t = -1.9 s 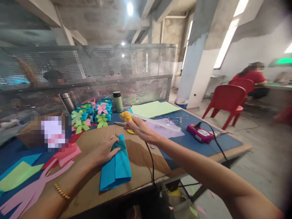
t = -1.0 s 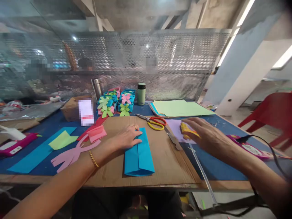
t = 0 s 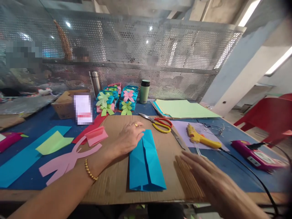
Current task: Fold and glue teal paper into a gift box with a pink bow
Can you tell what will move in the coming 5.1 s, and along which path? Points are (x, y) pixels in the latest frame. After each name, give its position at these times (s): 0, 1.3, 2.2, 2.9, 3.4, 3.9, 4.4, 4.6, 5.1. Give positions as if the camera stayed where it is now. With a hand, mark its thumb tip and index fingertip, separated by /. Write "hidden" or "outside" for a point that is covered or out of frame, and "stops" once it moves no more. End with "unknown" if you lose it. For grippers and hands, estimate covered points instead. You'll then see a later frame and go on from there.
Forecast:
folded teal paper: (145, 162) (148, 177) (148, 179) (144, 177) (146, 179) (149, 178) stops
left hand: (143, 132)/(146, 132) (138, 138)/(138, 144) (142, 142)/(141, 140) (142, 144)/(143, 141) (142, 144)/(142, 141) (137, 141)/(138, 140) (140, 141)/(143, 140) (140, 141)/(143, 141) (140, 140)/(141, 143)
right hand: (194, 176)/(177, 158) (159, 164)/(151, 160) (152, 150)/(143, 143) (208, 142)/(206, 145) unknown

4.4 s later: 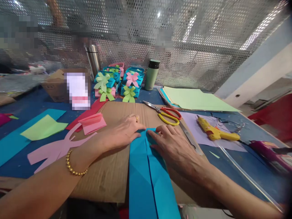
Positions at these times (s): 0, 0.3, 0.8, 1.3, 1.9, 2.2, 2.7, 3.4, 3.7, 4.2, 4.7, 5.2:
folded teal paper: (150, 174) (150, 175) (150, 175) (149, 174) (154, 173) (154, 174) (151, 169) (152, 167) stops
left hand: (143, 134)/(146, 132) (143, 134)/(147, 134) (143, 133)/(145, 136) (137, 138)/(135, 144) (146, 140)/(149, 141) (148, 139)/(148, 142) (149, 139)/(148, 143) (149, 142)/(154, 147) (154, 144)/(158, 150) (156, 143)/(158, 149) (153, 145)/(158, 149) (155, 144)/(159, 150)
right hand: (152, 145)/(150, 139) (152, 144)/(148, 139) (157, 149)/(149, 147) unknown

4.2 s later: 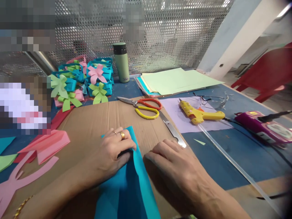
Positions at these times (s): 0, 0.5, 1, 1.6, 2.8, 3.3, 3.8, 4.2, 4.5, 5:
folded teal paper: (127, 178) (127, 177) (125, 180) (114, 181) (111, 185) (110, 188) (115, 177) (115, 178) (117, 180) (117, 173)
left hand: (130, 148)/(134, 154) (128, 149)/(133, 154) (129, 149)/(134, 155) (126, 151)/(131, 161) (125, 157)/(131, 158) (131, 153)/(133, 155) (130, 147)/(129, 146) (129, 149)/(127, 152) (129, 151)/(127, 153) (131, 154)/(127, 154)
right hand: (152, 162)/(150, 167) (153, 163)/(147, 166) (148, 162)/(145, 162) (146, 176)/(143, 174) (145, 177)/(146, 180) (146, 172)/(147, 179) (148, 168)/(147, 180) (148, 167)/(146, 178) (148, 170)/(147, 181) (145, 172)/(144, 181)

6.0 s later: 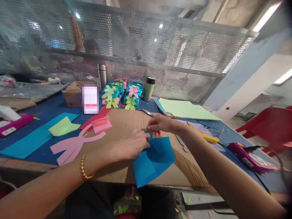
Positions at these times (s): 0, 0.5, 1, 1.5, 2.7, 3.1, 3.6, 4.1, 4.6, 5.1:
folded teal paper: (152, 157) (151, 160) (151, 164) (150, 159) (151, 161) (152, 161) (159, 155) (160, 152) stops
left hand: (144, 146)/(146, 152) (143, 148)/(145, 154) (146, 148)/(146, 152) (145, 145)/(150, 148) (138, 142)/(141, 145) (136, 140)/(140, 143) (134, 138)/(139, 138) (128, 145)/(127, 147) (126, 148)/(126, 149) (126, 142)/(140, 132)
right hand: (146, 131)/(150, 133) (149, 125)/(152, 128) (144, 139)/(147, 139) (147, 143)/(150, 139) (146, 142)/(147, 141) (141, 142)/(147, 140) stops

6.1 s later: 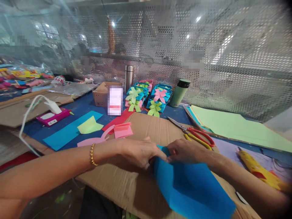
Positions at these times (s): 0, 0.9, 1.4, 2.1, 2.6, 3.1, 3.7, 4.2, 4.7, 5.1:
folded teal paper: (190, 186) (194, 188) (195, 186) (191, 187) (182, 187) (177, 181) (178, 180) (182, 178) (178, 178) (178, 177)
left hand: (147, 163)/(155, 171) (148, 167)/(148, 169) (147, 167)/(148, 169) (147, 168)/(146, 167) (150, 159)/(146, 160) (160, 168)/(157, 155) (161, 166)/(155, 151) (162, 166)/(157, 153) (161, 166)/(161, 146) (162, 166)/(163, 149)
right hand: (166, 161)/(173, 159) (164, 160)/(176, 159) (163, 160)/(176, 159) (164, 161)/(175, 159) (164, 164)/(172, 160) (164, 164)/(171, 160) (165, 164)/(170, 159) (174, 168)/(177, 162) (173, 167)/(170, 147) (173, 167)/(167, 152)

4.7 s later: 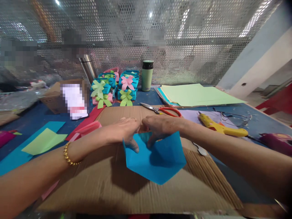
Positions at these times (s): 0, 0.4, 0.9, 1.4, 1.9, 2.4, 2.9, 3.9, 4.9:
folded teal paper: (154, 156) (154, 155) (155, 158) (154, 158) (156, 158) (156, 161) (156, 162) (162, 169) (160, 170)
left hand: (137, 152)/(135, 133) (137, 152)/(138, 135) (139, 152)/(138, 141) (141, 147)/(136, 143) (140, 147)/(137, 140) (140, 147)/(136, 142) (140, 146)/(134, 141) (141, 145)/(137, 142) (141, 146)/(133, 142)
right hand: (148, 148)/(145, 130) (148, 148)/(143, 136) (147, 147)/(143, 136) (148, 147)/(145, 137) (149, 148)/(145, 138) (149, 148)/(146, 139) (151, 144)/(146, 138) (147, 140)/(144, 140) (151, 141)/(144, 139)

